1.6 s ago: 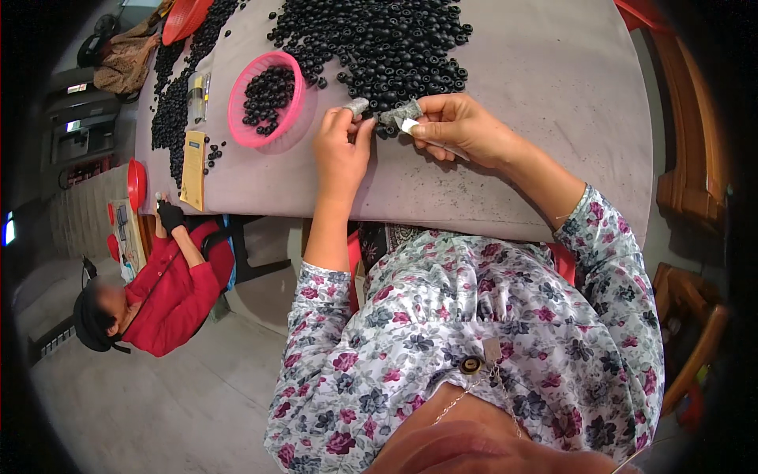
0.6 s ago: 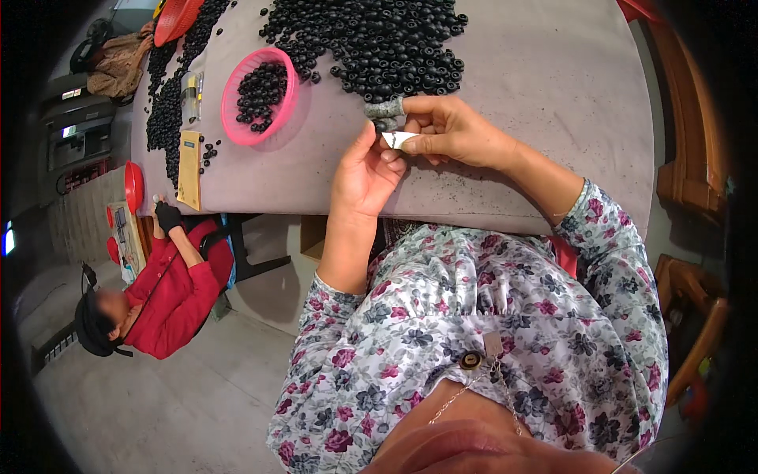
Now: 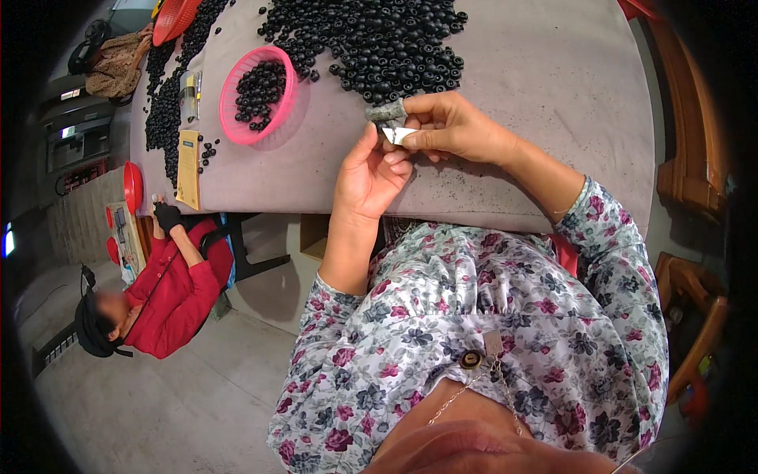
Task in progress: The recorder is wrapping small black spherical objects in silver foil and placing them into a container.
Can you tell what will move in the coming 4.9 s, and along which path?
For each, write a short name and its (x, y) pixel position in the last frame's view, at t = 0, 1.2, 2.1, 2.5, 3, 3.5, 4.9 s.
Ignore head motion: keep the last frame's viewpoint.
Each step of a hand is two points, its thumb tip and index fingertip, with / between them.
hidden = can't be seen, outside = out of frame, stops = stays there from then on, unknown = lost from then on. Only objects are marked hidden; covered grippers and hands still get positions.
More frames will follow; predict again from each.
small silver trimming knife: (404, 135) (405, 138) (406, 139) (420, 128) (426, 122) (424, 124) (402, 138)
left hand: (365, 123)/(389, 123) (368, 128)/(394, 128) (366, 128)/(387, 134) (345, 123)/(365, 131) (350, 109)/(350, 108) (372, 130)/(362, 123) (362, 122)/(388, 117)
right hand: (403, 144)/(389, 133) (407, 142)/(410, 147) (406, 145)/(399, 143) (409, 125)/(404, 129) (410, 110)/(410, 119) (407, 111)/(409, 122) (403, 146)/(391, 135)

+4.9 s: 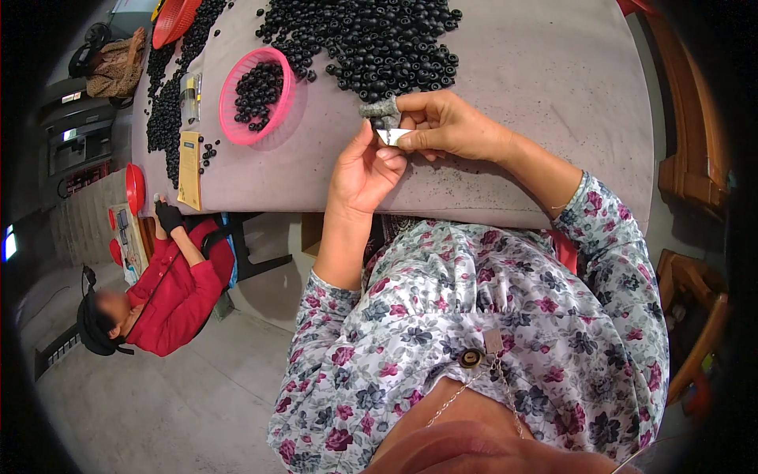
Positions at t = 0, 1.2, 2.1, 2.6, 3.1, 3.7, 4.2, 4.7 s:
small silver trimming knife: (399, 136) (398, 135) (396, 127) (399, 132) (400, 135) (415, 122) (416, 118) (388, 126)
small black bead: hidden hidden hidden hidden hidden hidden (367, 97) (361, 113)
left hand: (360, 121)/(386, 116) (366, 126)/(386, 130) (368, 127)/(388, 129) (364, 126)/(384, 131) (365, 126)/(382, 136) (317, 92)/(324, 95) (367, 103)/(360, 97) (348, 114)/(353, 111)
right hand: (400, 145)/(389, 133) (402, 140)/(395, 141) (400, 130)/(400, 139) (401, 140)/(393, 141) (401, 139)/(397, 142) (402, 113)/(405, 125) (402, 108)/(402, 116) (390, 132)/(381, 122)

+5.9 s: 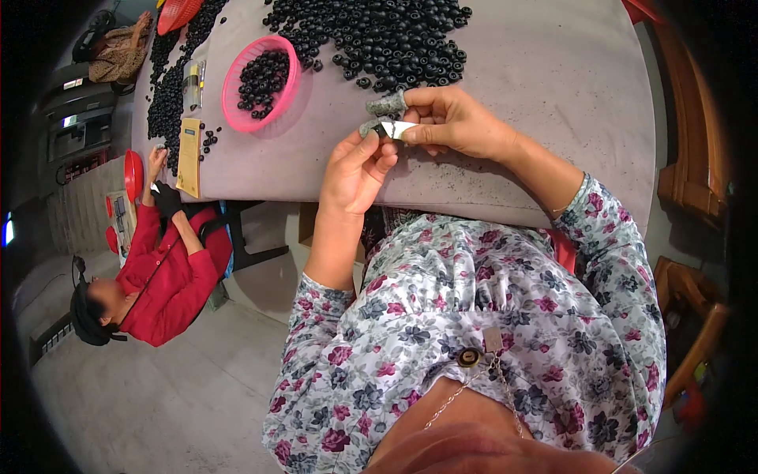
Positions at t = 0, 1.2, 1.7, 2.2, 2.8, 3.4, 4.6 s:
small silver trimming knife: (403, 130) (403, 138) (406, 142) (407, 145) (425, 119) (423, 119) (398, 128)
small black bead: (364, 82) (364, 82) (364, 82) (364, 82) (364, 82) (369, 82) (373, 120)
left hand: (368, 131)/(380, 127) (366, 129)/(395, 122) (373, 138)/(395, 140) (370, 139)/(390, 138) (238, 74)/(263, 80) (368, 89)/(356, 88) (356, 116)/(374, 127)
right hand: (403, 136)/(399, 128) (403, 145)/(395, 142) (410, 145)/(411, 151) (408, 151)/(403, 147) (409, 109)/(411, 117) (409, 105)/(410, 115) (400, 135)/(394, 126)

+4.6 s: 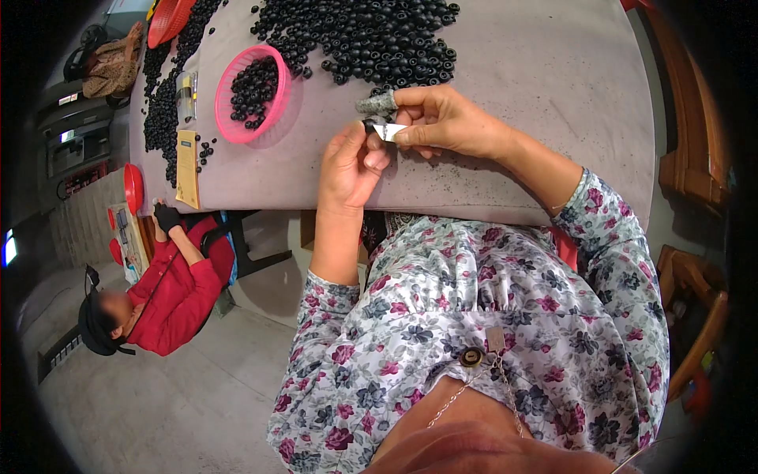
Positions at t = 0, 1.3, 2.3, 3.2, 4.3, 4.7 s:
small silver trimming knife: (394, 132) (393, 130) (392, 128) (418, 115) (393, 135) (393, 137)
small black bead: hidden hidden hidden (376, 106) (372, 124) (371, 127)
left hand: (351, 121)/(370, 131) (361, 116)/(382, 126) (362, 120)/(389, 122) (370, 113)/(359, 116) (356, 122)/(378, 119) (355, 125)/(370, 135)
right hand: (397, 139)/(390, 130) (397, 130)/(399, 138) (399, 132)/(396, 136) (401, 97)/(400, 106) (391, 141)/(387, 133) (393, 144)/(392, 137)

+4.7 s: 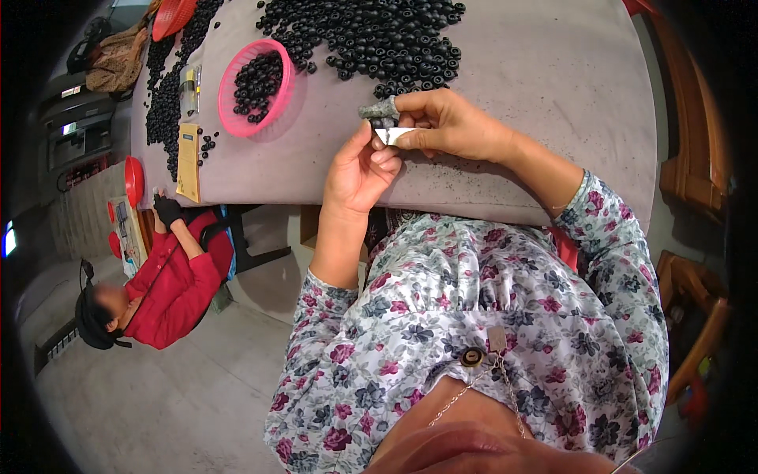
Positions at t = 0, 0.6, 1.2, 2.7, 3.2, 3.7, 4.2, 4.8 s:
small silver trimming knife: (398, 135) (398, 136) (398, 135) (421, 112) (424, 112) (421, 113) (394, 118) (395, 131)
small black bead: (375, 124) (376, 125) (376, 125) (291, 88) hidden hidden hidden hidden
small black bead: hidden hidden hidden (391, 124) (391, 124) (394, 118) (362, 112) (375, 119)
left hand: (360, 122)/(374, 132) (361, 122)/(375, 135) (360, 124)/(373, 139) (276, 87)/(293, 108) (380, 113)/(373, 116) (390, 124)/(375, 127) (358, 111)/(363, 116) (358, 116)/(371, 123)
right hand: (398, 142)/(397, 135) (400, 143)/(394, 139) (401, 141)/(395, 138) (404, 94)/(401, 102) (406, 95)/(403, 102) (403, 95)/(402, 105) (397, 120)/(390, 120) (396, 136)/(389, 124)

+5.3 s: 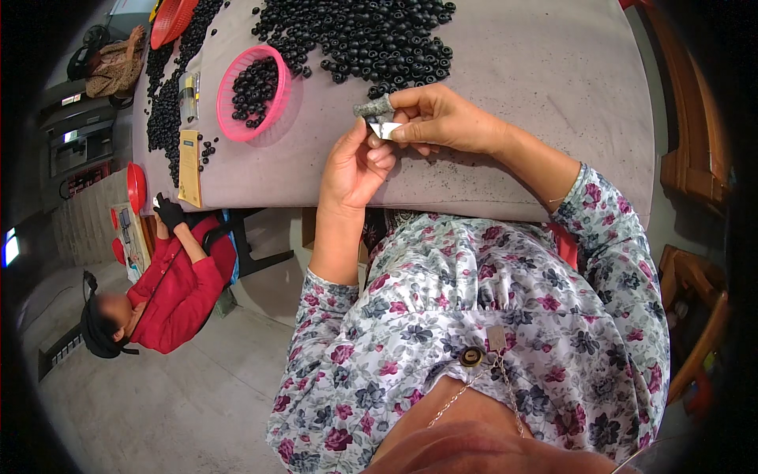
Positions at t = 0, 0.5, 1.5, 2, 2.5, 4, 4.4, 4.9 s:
small silver trimming knife: (391, 130) (391, 129) (391, 131) (391, 127) (418, 109) (396, 109) (390, 124) (391, 125)
left hand: (353, 118)/(372, 126) (357, 118)/(377, 127) (354, 118)/(370, 130) (357, 119)/(376, 130) (259, 77)/(284, 81) (353, 115)/(359, 111) (354, 120)/(367, 125) (356, 122)/(372, 128)
right hand: (393, 134)/(387, 132) (393, 133)/(394, 137) (394, 135)/(390, 135) (394, 131)/(395, 134) (402, 91)/(397, 97) (393, 113)/(389, 115) (393, 130)/(388, 127) (393, 133)/(385, 128)

